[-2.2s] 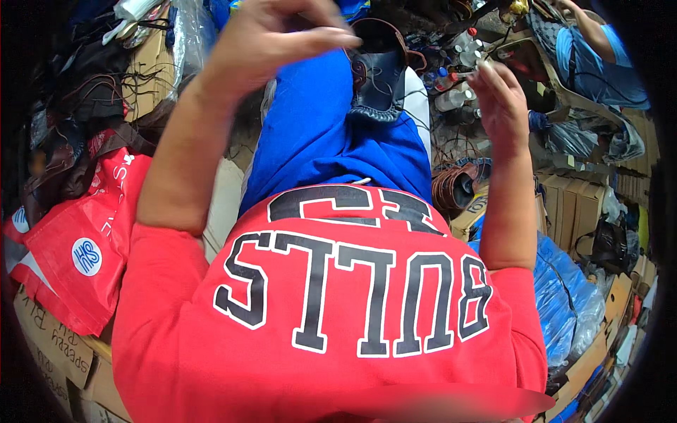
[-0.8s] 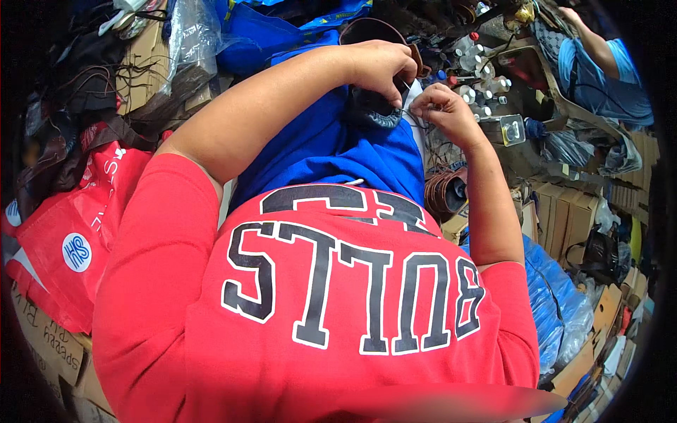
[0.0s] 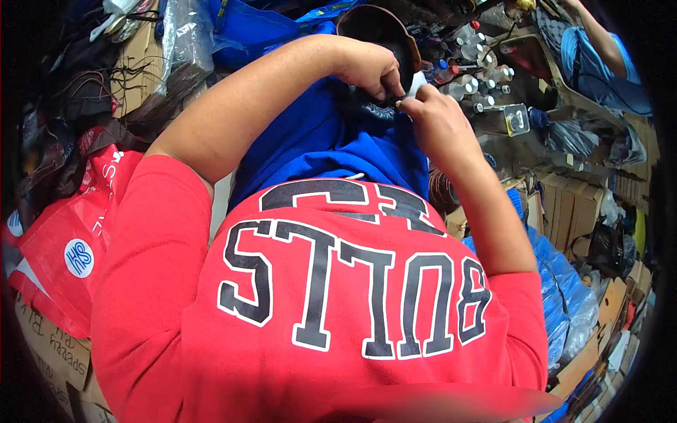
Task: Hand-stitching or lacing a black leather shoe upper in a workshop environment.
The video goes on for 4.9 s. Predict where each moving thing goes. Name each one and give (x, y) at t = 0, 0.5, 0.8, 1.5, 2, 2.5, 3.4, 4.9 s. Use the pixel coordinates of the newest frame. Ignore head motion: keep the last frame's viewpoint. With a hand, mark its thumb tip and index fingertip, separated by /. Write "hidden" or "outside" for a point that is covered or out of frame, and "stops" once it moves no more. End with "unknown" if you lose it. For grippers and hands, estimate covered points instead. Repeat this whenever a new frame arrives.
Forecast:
black leather shoe upper with brown collar: (381, 66) (375, 90) (373, 68) (373, 68) (378, 62) (376, 54) (377, 76) (381, 82)
metal stitching needle: (396, 103) hidden hidden hidden hidden hidden (410, 93) (396, 97)
long dark stitching thread: (413, 113) (397, 91) (413, 110) (420, 117) (404, 99) (418, 103) (415, 109) (393, 91)
left hand: (377, 100)/(396, 98) (384, 89)/(401, 75) (345, 98)/(348, 81) outside/(285, 25) (386, 120)/(386, 99) (385, 104)/(384, 91) (398, 76)/(400, 60) (385, 65)/(400, 56)
right hand: (417, 111)/(405, 106) (401, 106)/(396, 96) (491, 115)/(475, 106) (455, 152)/(453, 157) (419, 96)/(428, 96) (457, 114)/(458, 114) (420, 98)/(416, 90) (412, 109)/(408, 98)

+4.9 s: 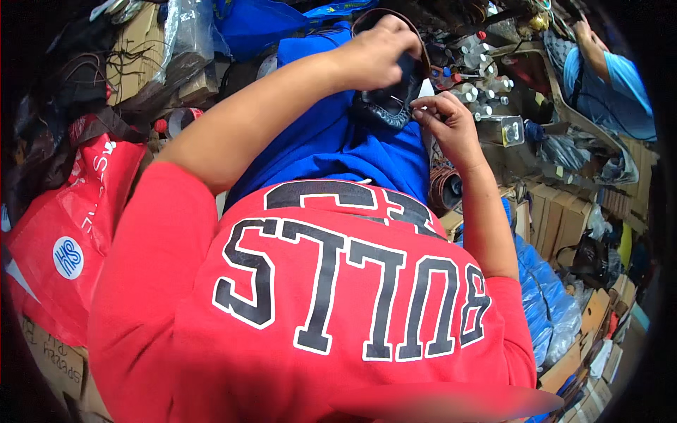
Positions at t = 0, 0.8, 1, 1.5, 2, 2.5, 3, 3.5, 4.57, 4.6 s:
black leather shoe upper with brown collar: (389, 87) (389, 70) (390, 70) (394, 69) (391, 65) (395, 56) (395, 66) (396, 63) stops
metal stitching needle: (402, 103) (403, 104) (403, 103) (404, 102) (411, 102) (407, 103) (415, 107) (431, 100) hidden hidden
long dark stitching thread: (400, 97) (393, 98) (394, 97) (399, 100) (395, 98) (402, 101) (394, 101) (416, 105) hidden hidden
left hand: (394, 70)/(411, 62) (368, 90)/(383, 90) (368, 89)/(383, 88) (378, 93)/(391, 93) (385, 104)/(387, 91) (390, 98)/(391, 91) (371, 93)/(372, 89) (390, 102)/(394, 98) (435, 126)/(423, 130) (431, 146)/(419, 152)
right hand: (416, 116)/(414, 105) (427, 121)/(411, 104) (423, 115)/(410, 104) (421, 117)/(409, 104) (412, 114)/(410, 99) (405, 110)/(409, 106) (423, 111)/(424, 112) (451, 106)/(453, 104) (461, 65)/(447, 70) (451, 73)/(438, 81)

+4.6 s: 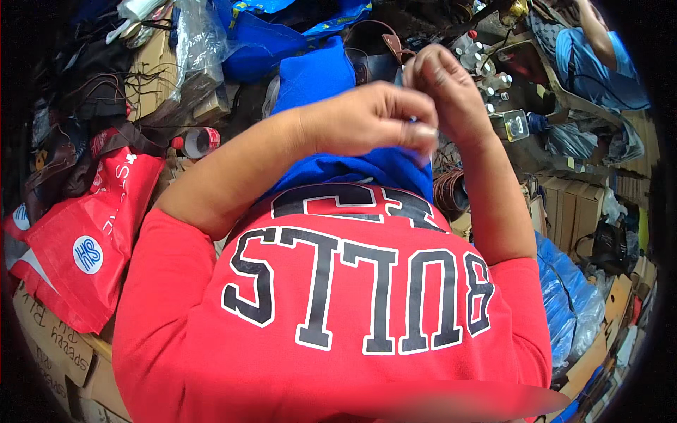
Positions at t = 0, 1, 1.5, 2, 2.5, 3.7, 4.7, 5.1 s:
black leather shoe upper with brown collar: (376, 61) (388, 83) (385, 84) (382, 78) (380, 88) (385, 67) (376, 75) (376, 75)
metal stitching needle: hidden (416, 95) (409, 106) (405, 108) hidden hidden hidden hidden
long dark stitching thread: hidden (418, 115) (306, 49) (308, 46) (400, 98) (425, 116) (421, 119) (426, 114)
left hand: (421, 134)/(412, 142) (400, 93)/(411, 70) (396, 103)/(404, 97) (389, 104)/(405, 105) (388, 100)/(401, 95) (387, 102)/(382, 97) (326, 27)/(319, 45) (340, 90)/(345, 59)
right hand: (434, 67)/(424, 77) (428, 100)/(424, 94) (415, 113)/(412, 105) (423, 115)/(410, 109) (419, 110)/(413, 108) (437, 132)/(434, 143) (457, 152)/(460, 163) (497, 147)/(491, 145)

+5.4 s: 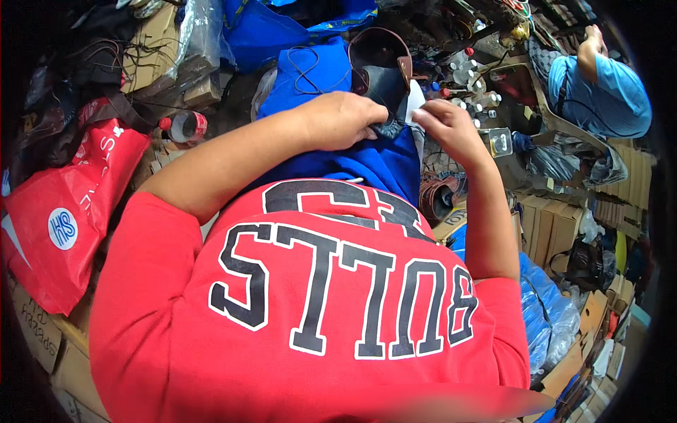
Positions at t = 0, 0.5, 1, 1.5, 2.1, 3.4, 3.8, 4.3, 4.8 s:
black leather shoe upper with brown collar: (383, 82) (382, 81) (377, 97) (379, 98) (379, 96) (385, 82) (385, 82) (383, 80) (381, 77)
metal stitching needle: hidden (411, 127) (405, 116) (406, 122) (403, 117) (397, 116) (396, 117) (397, 114) (403, 116)
long dark stitching thread: (305, 72) (310, 73) (306, 48) (306, 48) hidden (390, 111) stops
left hand: (373, 136)/(377, 122) (373, 135)/(373, 124) (389, 90)/(395, 64) (398, 101)/(402, 91) (391, 110)/(409, 102) (369, 103)/(381, 101) (371, 105)/(382, 104) (373, 107)/(385, 102) (381, 118)/(380, 106)
right hand: (417, 116)/(424, 122) (419, 138)/(433, 144) (422, 132)/(415, 120) (423, 133)/(416, 124) (418, 128)/(409, 118) (419, 132)/(403, 117) (412, 129)/(402, 118) (411, 132)/(403, 117) (403, 123)/(400, 112)

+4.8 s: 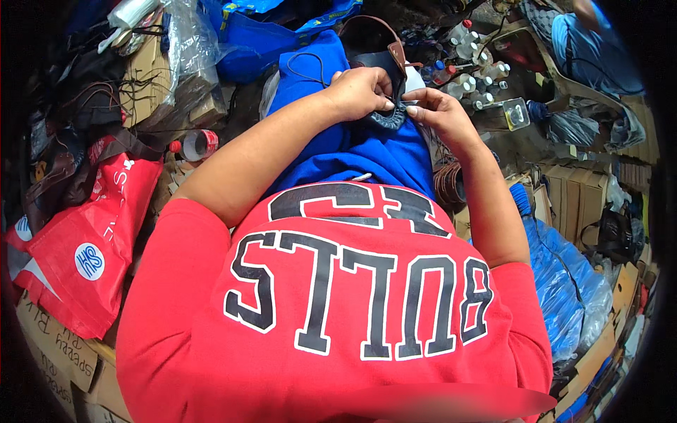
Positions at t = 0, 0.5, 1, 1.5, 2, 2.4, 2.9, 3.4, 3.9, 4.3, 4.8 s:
black leather shoe upper with brown collar: (379, 66) (383, 68) (381, 68) (376, 67) (373, 78) (373, 78) (373, 78) (380, 86) (380, 68) (380, 67) (375, 92)
metal stitching needle: (407, 103) (410, 102) (426, 95) (443, 80) (466, 61) (450, 122) (474, 130) (412, 101) (404, 107) hidden hidden
long dark stitching thread: (397, 103) (392, 99) (412, 100) (400, 98) (421, 87) (343, 85) (342, 83) (429, 130) (418, 114) (409, 101) (397, 85)
left hand: (386, 108)/(384, 95) (376, 95)/(375, 91) (384, 101)/(390, 96) (378, 100)/(378, 96) (371, 73)/(370, 68) (255, 88)/(254, 81) (297, 68)/(301, 35) (396, 96)/(401, 74) (387, 104)/(404, 99) (380, 106)/(399, 101) (386, 89)/(397, 77)
right hand: (409, 110)/(404, 99) (420, 107)/(422, 109) (443, 95)/(445, 94) (418, 106)/(415, 105) (473, 63)/(465, 57) (464, 130)/(462, 124) (485, 144)/(482, 135) (424, 104)/(418, 98) (417, 118)/(411, 107) (418, 112)/(409, 110) (401, 106)/(399, 100)

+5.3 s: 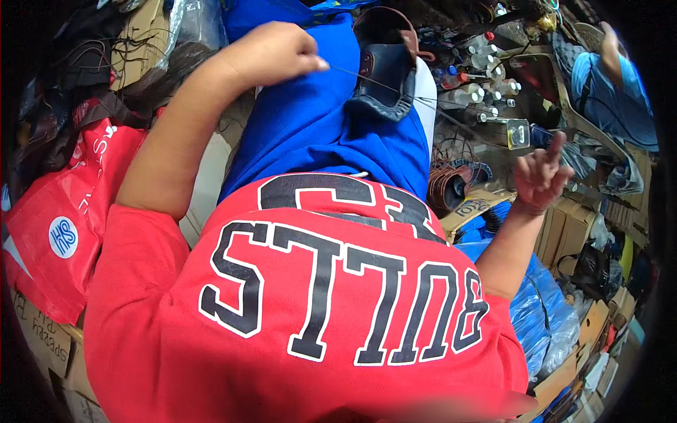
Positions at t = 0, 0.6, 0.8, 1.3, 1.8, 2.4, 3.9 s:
black leather shoe upper with brown collar: (384, 67) (384, 67) (384, 67) (395, 76) (389, 69) (386, 86) (388, 77)
metal stitching needle: hidden hidden hidden hidden (472, 117) (418, 109) (411, 104)
long dark stitching thread: (381, 85) (425, 106) (426, 111) (333, 45) (333, 45) hidden (359, 68)
left hand: (323, 66)/(307, 58) outside/(320, 23) (361, 72)/(368, 56) (372, 129)/(385, 117) (373, 127)/(382, 111) (408, 83)/(414, 49) outside
right hand: (559, 161)/(545, 126) (461, 137)/(452, 134) (489, 138)/(472, 131) (410, 111)/(425, 110) (477, 142)/(483, 150) (439, 123)/(432, 112) (425, 127)/(418, 110)

